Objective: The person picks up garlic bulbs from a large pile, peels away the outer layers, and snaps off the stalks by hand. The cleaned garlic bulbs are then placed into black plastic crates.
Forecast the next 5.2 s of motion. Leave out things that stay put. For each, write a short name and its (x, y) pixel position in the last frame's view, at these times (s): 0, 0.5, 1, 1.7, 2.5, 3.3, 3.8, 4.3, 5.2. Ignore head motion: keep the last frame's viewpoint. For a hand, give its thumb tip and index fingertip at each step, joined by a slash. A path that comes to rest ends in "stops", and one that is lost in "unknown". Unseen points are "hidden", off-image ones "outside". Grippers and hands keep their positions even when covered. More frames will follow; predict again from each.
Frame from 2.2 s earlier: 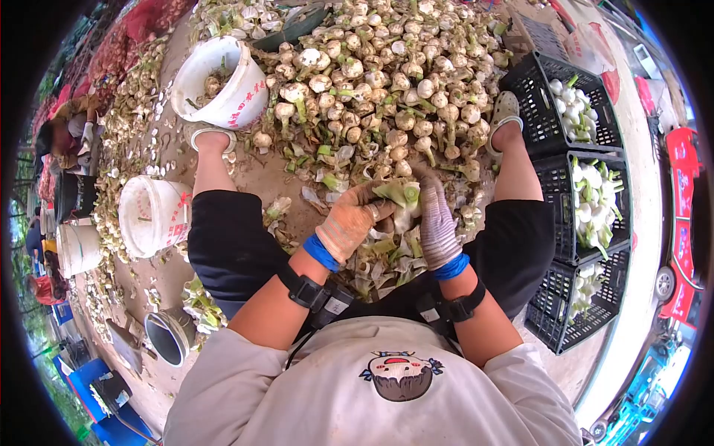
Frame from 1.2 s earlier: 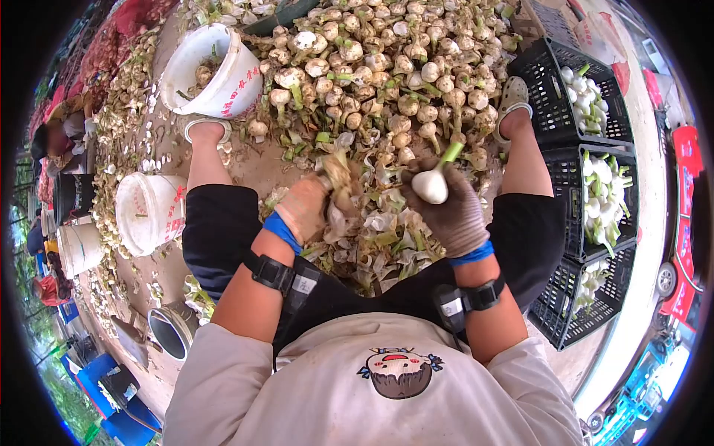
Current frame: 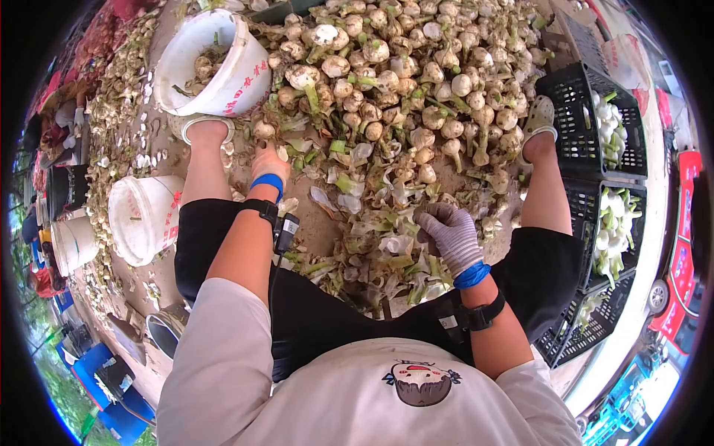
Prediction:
garlic bulb with green stalk: (339, 144) (388, 191) (428, 249) (441, 261) (585, 151) hidden hidden hidden hidden
round garlic bulb: (264, 129) (264, 129) (264, 129) (264, 129) (264, 129) (389, 196) (424, 220) (424, 236) (435, 217)
left hand: (284, 161)/(269, 144) (382, 193)/(383, 167) (416, 237)/(412, 215) (410, 262)/(412, 246) (311, 178)/(296, 161) (372, 194)/(371, 178) (395, 249)/(405, 215) (422, 280)/(430, 254) (348, 258)/(345, 227)
right hand: (419, 216)/(418, 215) (403, 197)/(408, 183) (421, 264)/(435, 216) (472, 224)/(445, 217) (585, 165)/(564, 139) (383, 220)/(396, 174) (444, 269)/(437, 226) (459, 238)/(450, 218) (485, 199)/(467, 204)

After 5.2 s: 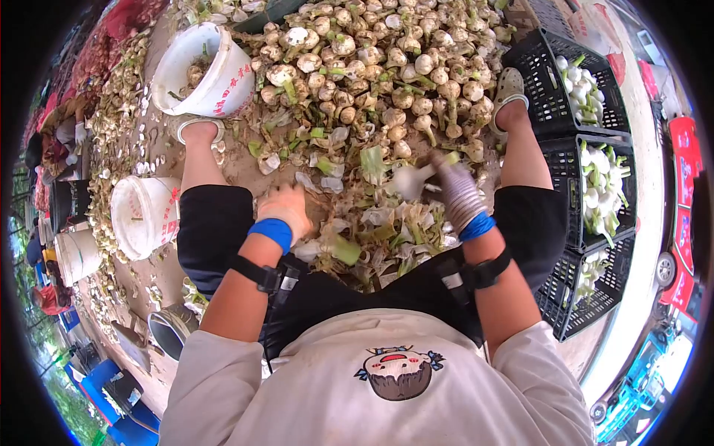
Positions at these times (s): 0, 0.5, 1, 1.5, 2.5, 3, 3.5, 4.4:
large garlic bulb: hidden hidden (403, 179) (400, 203) (405, 202) (401, 186) (408, 219) (422, 197)
left hand: (324, 219)/(321, 193) (373, 255)/(377, 251) (374, 150)/(391, 156) (372, 187)/(376, 175) (380, 202)/(381, 182) (380, 195)/(375, 178) (363, 226)/(375, 206) (354, 218)/(367, 197)
right hand: (444, 147)/(431, 157) (429, 167)/(440, 161) (409, 192)/(413, 151) (402, 223)/(403, 186) (398, 218)/(416, 182) (417, 187)/(410, 170) (430, 182)/(402, 189) (439, 166)/(412, 172)

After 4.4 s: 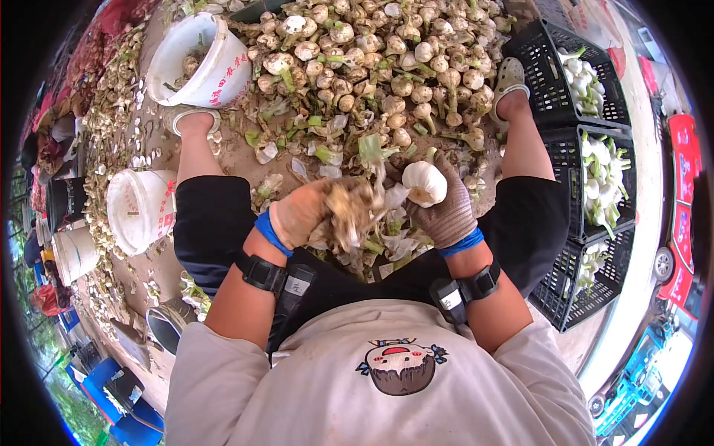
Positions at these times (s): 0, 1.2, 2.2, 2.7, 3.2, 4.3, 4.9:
garlic bulb with green stalk: (475, 138) (382, 163) (390, 177) (407, 171) (432, 174) hidden hidden
small garlic bulb: hidden hidden hidden hidden hidden (411, 143) (405, 176)
left hand: (355, 204)/(368, 183) (349, 180)/(358, 144) (333, 184)/(330, 175) (388, 176)/(380, 160) (377, 191)/(383, 173) (400, 149)/(397, 142) (392, 180)/(392, 170)
right hand: (442, 152)/(414, 158) (379, 184)/(391, 134) (414, 147)/(383, 162) (398, 161)/(410, 147) (451, 142)/(433, 143) (409, 156)/(416, 125) (404, 188)/(411, 165)

